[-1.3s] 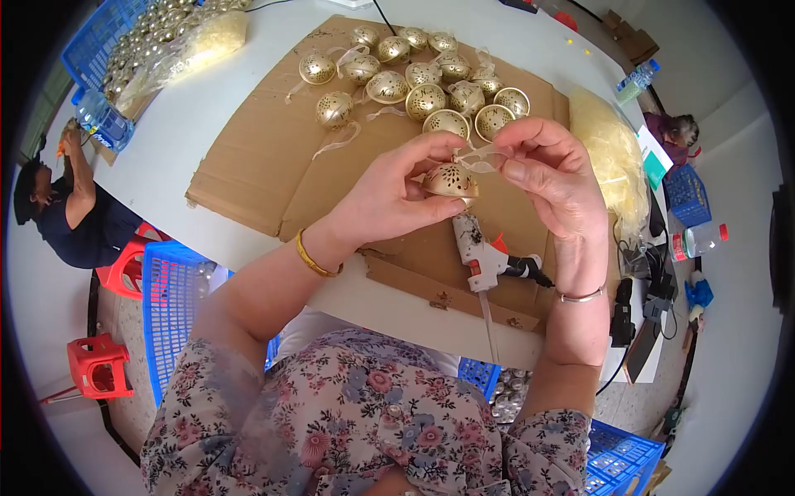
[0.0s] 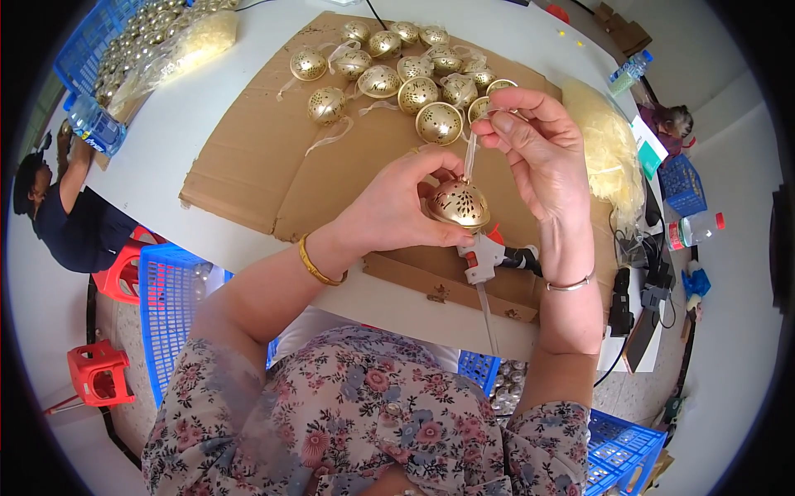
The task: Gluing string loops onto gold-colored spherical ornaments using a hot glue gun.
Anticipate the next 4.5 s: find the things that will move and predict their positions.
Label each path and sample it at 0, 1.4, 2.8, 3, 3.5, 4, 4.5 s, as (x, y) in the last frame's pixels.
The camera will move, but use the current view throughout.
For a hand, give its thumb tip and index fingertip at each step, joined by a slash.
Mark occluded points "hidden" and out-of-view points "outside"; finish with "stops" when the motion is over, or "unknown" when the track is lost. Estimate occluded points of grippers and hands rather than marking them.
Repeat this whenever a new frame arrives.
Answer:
gold perforated ball ornament: (458, 206) (455, 191) (425, 156) (423, 154) (424, 148) (431, 159) (432, 157)
white hot glue gun: (483, 255) (483, 255) (476, 247) (485, 247) (573, 167) (524, 176) (518, 178)
left hand: (464, 239)/(467, 177) (464, 235)/(469, 157) (449, 195)/(433, 130) (448, 195)/(429, 128) (440, 177)/(433, 122) (442, 191)/(442, 138) (442, 188)/(441, 135)
right hand: (501, 120)/(491, 98) (508, 112)/(499, 98) (512, 271)/(496, 220) (521, 276)/(505, 228) (589, 225)/(542, 166) (548, 234)/(519, 175) (542, 237)/(519, 180)

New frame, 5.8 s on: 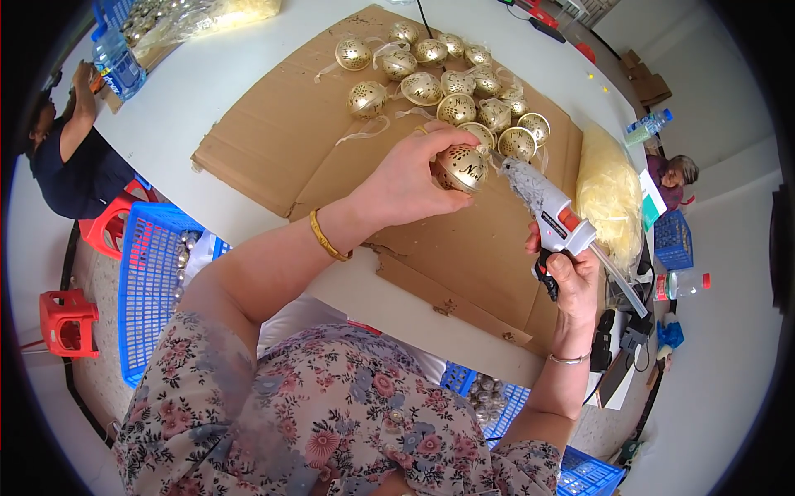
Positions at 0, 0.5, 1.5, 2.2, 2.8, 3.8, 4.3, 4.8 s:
gold perforated ball ornament: (461, 169) (459, 164) (446, 148) (455, 161) (460, 168) (468, 185) stops
white hot glue gun: (549, 212) (547, 216) (486, 256) stops
sheer cream ribbon bow: hidden hidden hidden (608, 247) (508, 219) (488, 174) (497, 157) (495, 162)
left hand: (467, 200)/(473, 148) (466, 197)/(471, 144) (454, 176)/(452, 124) (464, 190)/(464, 133) (467, 198)/(474, 147) (467, 213)/(486, 163) stops
right hand: (552, 261)/(540, 221) (552, 262)/(541, 226) (603, 244)/(603, 236) (619, 250)/(617, 237) (527, 220)/(517, 207) (511, 163)/(504, 150) (526, 163)/(533, 150) (511, 166)/(518, 157)

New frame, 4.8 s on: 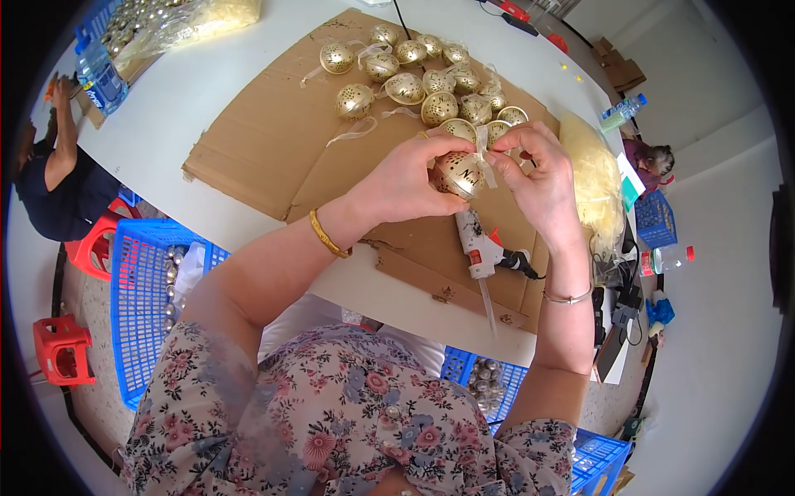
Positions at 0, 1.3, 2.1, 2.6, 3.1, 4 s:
gold perforated ball ornament: (458, 175) (448, 152) (482, 166) (581, 193) (606, 425) hidden
sheer cream ribbon bow: (482, 155) (469, 134) (482, 131) (585, 170) hidden hidden
left hand: (464, 206)/(471, 155) (462, 183)/(454, 129) (476, 196)/(489, 154) (446, 166)/(446, 108) (438, 152)/(439, 110) (436, 164)/(447, 132)
right hand: (497, 157)/(503, 149) (582, 140)/(572, 118) (470, 194)/(506, 124) (573, 208)/(597, 170) (611, 430)/(609, 424) (645, 303)/(631, 311)

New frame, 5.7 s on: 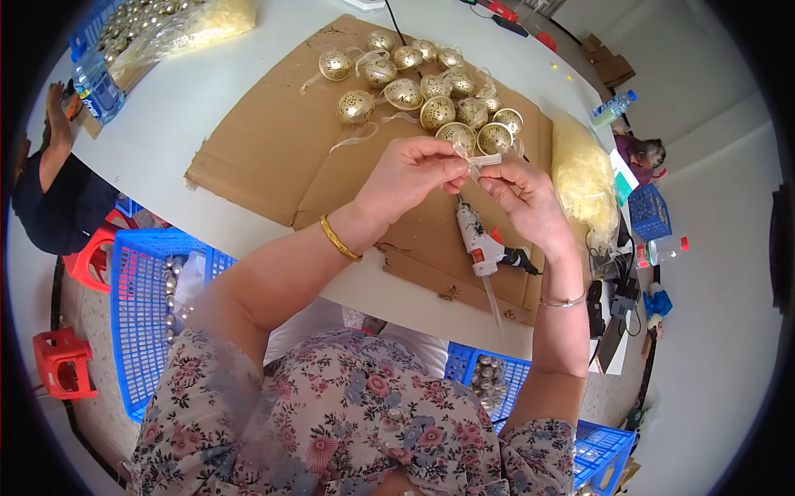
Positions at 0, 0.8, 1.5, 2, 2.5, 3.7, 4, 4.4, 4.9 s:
sheer cream ribbon bow: (476, 162) (541, 187) hidden hidden hidden hidden hidden hidden hidden
gold perforated ball ornament: (456, 139) (456, 139) (456, 137) (440, 120) (434, 118) (430, 118) (432, 121) (452, 127) (459, 152)
left hand: (462, 163)/(467, 161) (464, 168)/(463, 149) (456, 156)/(464, 119) (458, 136)/(445, 102) (431, 107)/(431, 104) (433, 107)/(423, 99) (432, 108)/(424, 101) (434, 117)/(421, 102) (469, 177)/(469, 128)
right hand: (487, 186)/(484, 179) (558, 197)/(554, 192) (582, 218)/(582, 215) (598, 175)/(590, 165) (556, 172)/(552, 175) (550, 159)/(543, 151) (584, 170)/(574, 162) (583, 169)/(574, 158) (557, 174)/(549, 163)

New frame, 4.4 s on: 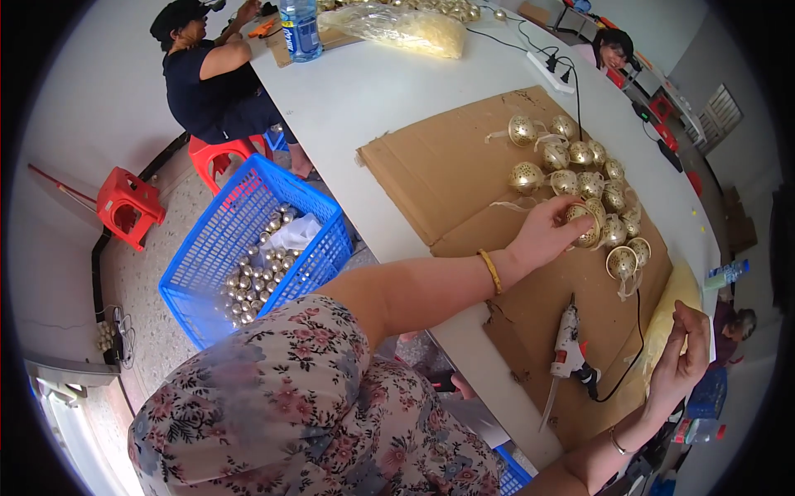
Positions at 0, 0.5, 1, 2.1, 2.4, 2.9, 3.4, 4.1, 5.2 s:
white hot glue gun: (566, 347) (566, 347) (566, 347) (566, 347) (566, 347) (566, 347) (566, 347) (566, 347) (623, 337)
gold perforated ball ornament: (581, 224) (581, 251) (587, 280) (585, 279) (582, 290) (589, 327) (611, 334) (566, 219) (563, 264)
left hand: (571, 210)/(564, 192) (578, 275)/(595, 232) (579, 301)/(605, 261) (575, 298)/(603, 259) (569, 307)/(599, 277) (570, 343)/(609, 308) (588, 357)/(639, 316) (566, 235)/(571, 199) (560, 288)/(578, 256)
right hand: (671, 304)/(667, 292) (649, 301)/(647, 288) (612, 285)/(622, 274) (640, 279)/(633, 269) (640, 285)/(642, 273) (653, 280)/(661, 265) (644, 281)/(646, 268) (590, 350)/(600, 309) (611, 373)/(605, 330)

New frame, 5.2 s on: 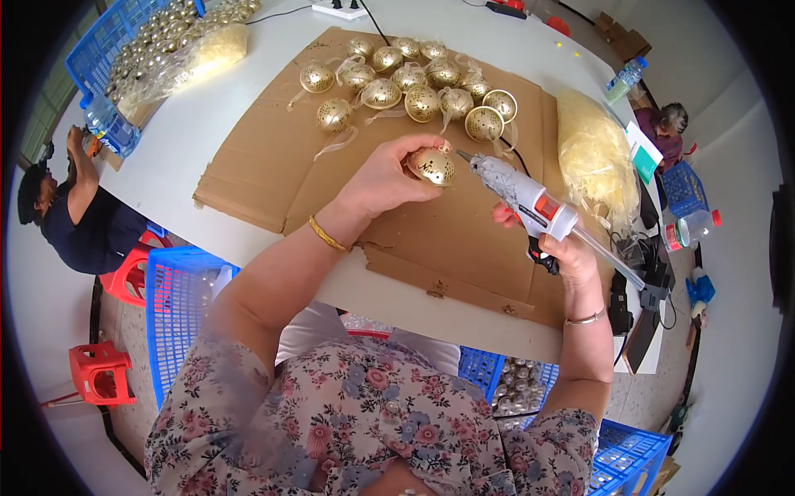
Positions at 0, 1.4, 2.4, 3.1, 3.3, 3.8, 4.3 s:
white hot glue gun: (528, 201) (505, 196) (504, 195) (512, 191) (514, 190) (509, 193) (507, 193)
right hand: (541, 244)/(515, 203) (518, 232)/(502, 209) (512, 232)/(503, 208) (520, 227)/(509, 203) (521, 227)/(510, 203) (515, 231)/(508, 207) (515, 226)/(505, 208)

